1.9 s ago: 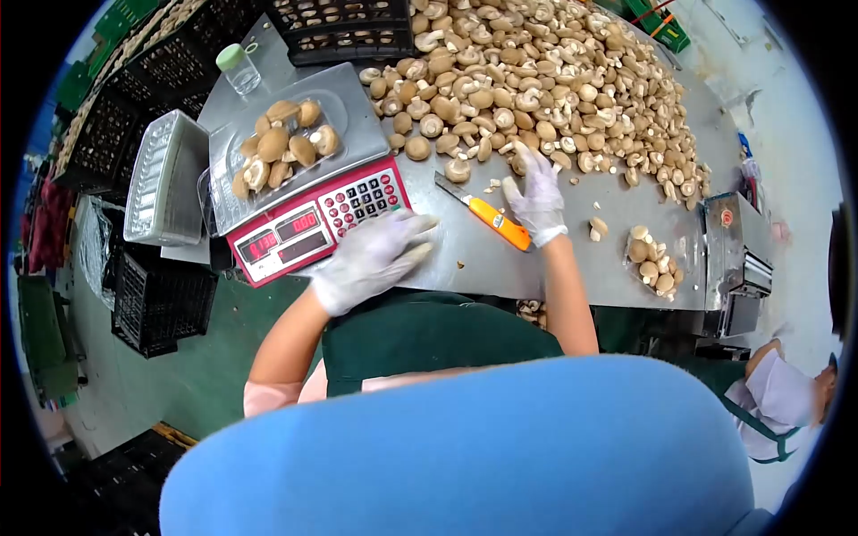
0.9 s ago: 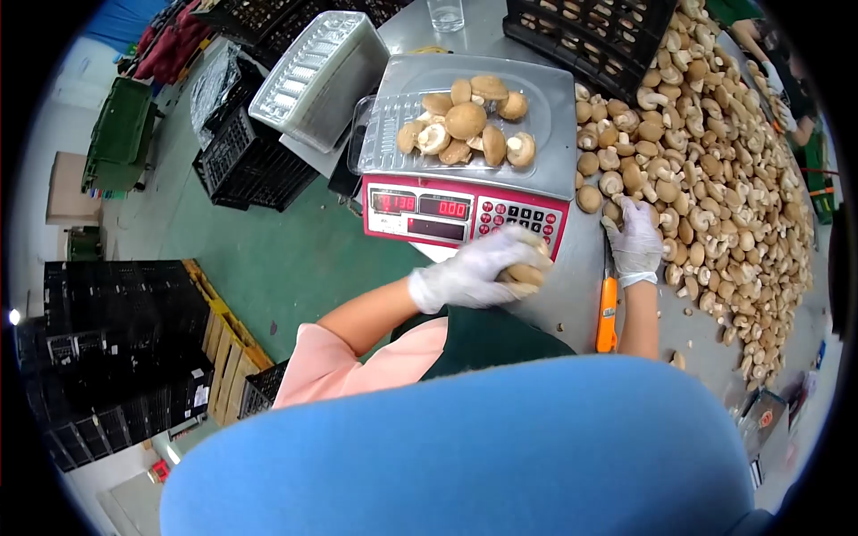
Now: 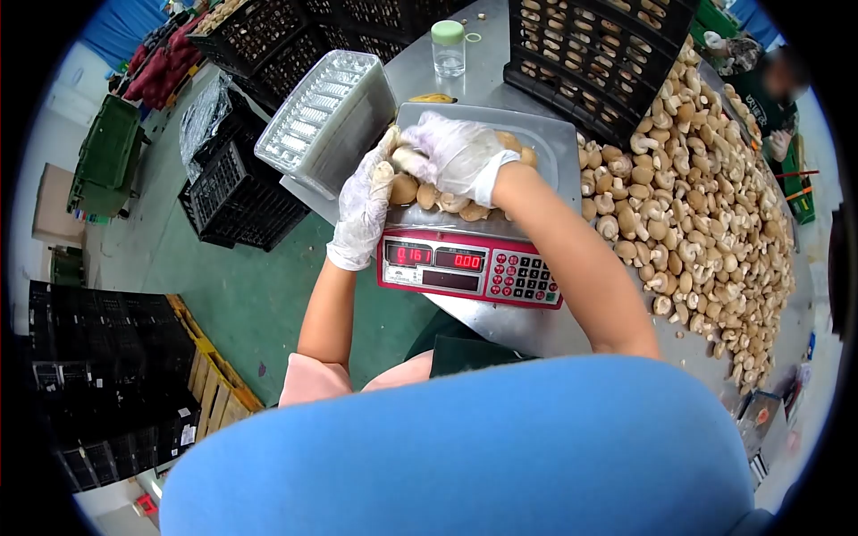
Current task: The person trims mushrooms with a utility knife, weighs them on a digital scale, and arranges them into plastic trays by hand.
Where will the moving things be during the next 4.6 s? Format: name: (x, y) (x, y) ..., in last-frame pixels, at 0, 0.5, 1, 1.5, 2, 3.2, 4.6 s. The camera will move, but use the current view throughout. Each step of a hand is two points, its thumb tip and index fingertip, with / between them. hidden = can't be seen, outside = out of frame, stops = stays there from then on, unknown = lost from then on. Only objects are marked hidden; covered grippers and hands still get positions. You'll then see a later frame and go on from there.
clear plastic tray of mushrooms: (463, 181) (463, 181) (466, 184) (482, 186) (457, 189) (483, 192) (468, 189)
small handful of mushrooms: (399, 177) (382, 185) (403, 185) stops
brown mushroom: hidden hidden hidden hidden (528, 169) (528, 169) (629, 171)
left hand: (385, 164)/(394, 140) (381, 193)/(364, 148) (396, 179)/(383, 138) (438, 176)/(438, 142) (304, 130)/(344, 112) (383, 183)/(382, 156) (399, 152)/(402, 128)
right hand: (413, 160)/(408, 149) (397, 188)/(394, 165) (512, 151)/(506, 131) (525, 180)/(525, 162) (592, 210)/(591, 191) (576, 180)/(570, 154) (649, 173)/(625, 155)

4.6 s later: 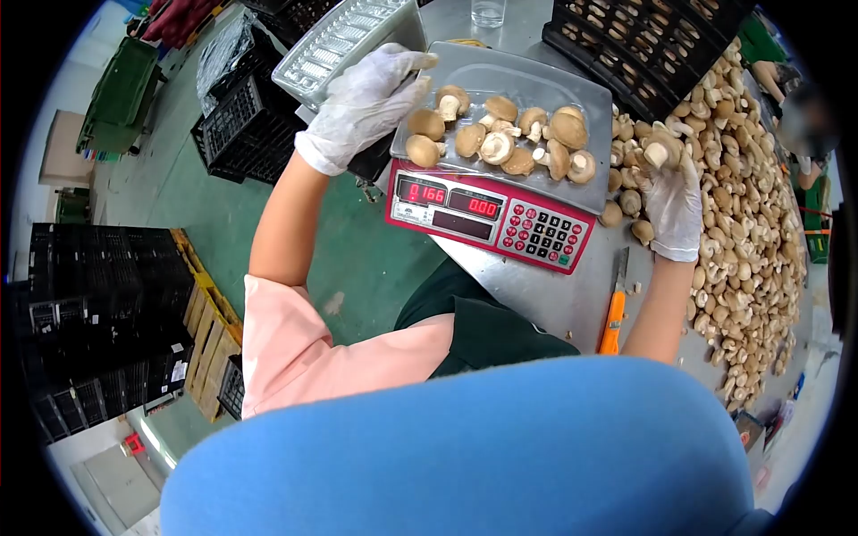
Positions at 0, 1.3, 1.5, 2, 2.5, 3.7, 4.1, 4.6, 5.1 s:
clear plastic tray of mushrooms: (499, 137) (499, 137) (499, 137) (499, 137) (499, 137) (504, 129) (536, 146) (690, 353) (671, 408)
brown mushroom: (661, 150) (522, 134) hidden hidden hidden hidden hidden hidden hidden
brown mushroom with white stem: (422, 150) (422, 150) (422, 150) (361, 117) (333, 120) hidden hidden hidden hidden
left hand: (427, 80)/(433, 59) (434, 92)/(447, 70) (417, 123)/(412, 109) (377, 119)/(359, 85) (325, 110)/(326, 95) (418, 123)/(410, 91) (438, 138)/(440, 100) (679, 331)/(699, 298) (696, 365)/(707, 352)
right hand: (684, 153)/(662, 130) (513, 139)/(518, 91) (557, 121)/(561, 87) (555, 106)/(553, 82) (539, 139)/(545, 97) (599, 147)/(603, 130) (613, 173)/(604, 165) (706, 404)/(711, 390) (679, 455)/(679, 451)

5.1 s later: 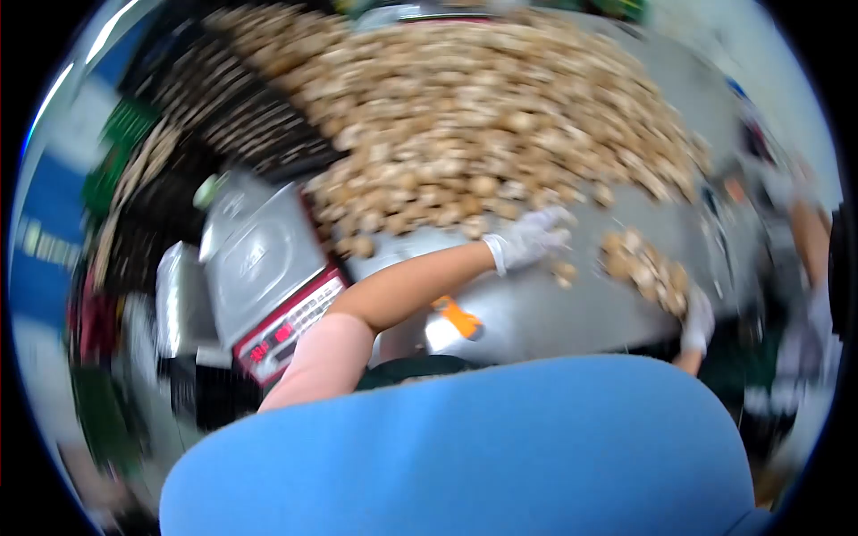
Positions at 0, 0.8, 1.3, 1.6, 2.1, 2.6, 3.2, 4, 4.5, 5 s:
clear plastic tray: hidden (181, 280) (185, 285) (177, 272) (255, 267) stops
handful of brown mushrooms: hidden hidden hidden hidden hidden (509, 205) (531, 229) (338, 222) (246, 263) (263, 255)
handful of brown mushrooms: hidden hidden hidden hidden hidden (473, 224) (490, 237) (289, 302) (225, 282) (231, 282)
left hand: (560, 239)/(565, 214) (179, 299)/(176, 295) (178, 298)/(176, 295) (179, 286)/(174, 288) (319, 270)/(328, 249) (465, 221)/(480, 202) (478, 251)/(487, 245) (246, 272)/(286, 268) (245, 288)/(212, 251) (220, 281)/(196, 262)
right hand: (693, 291)/(692, 287) (548, 269)/(550, 252) (551, 269)/(552, 252) (553, 274)/(554, 265) (486, 213)/(475, 178) (501, 219)/(496, 192) (535, 227)/(539, 191) (304, 232)/(297, 198) (240, 291)/(220, 261) (355, 214)/(354, 167)

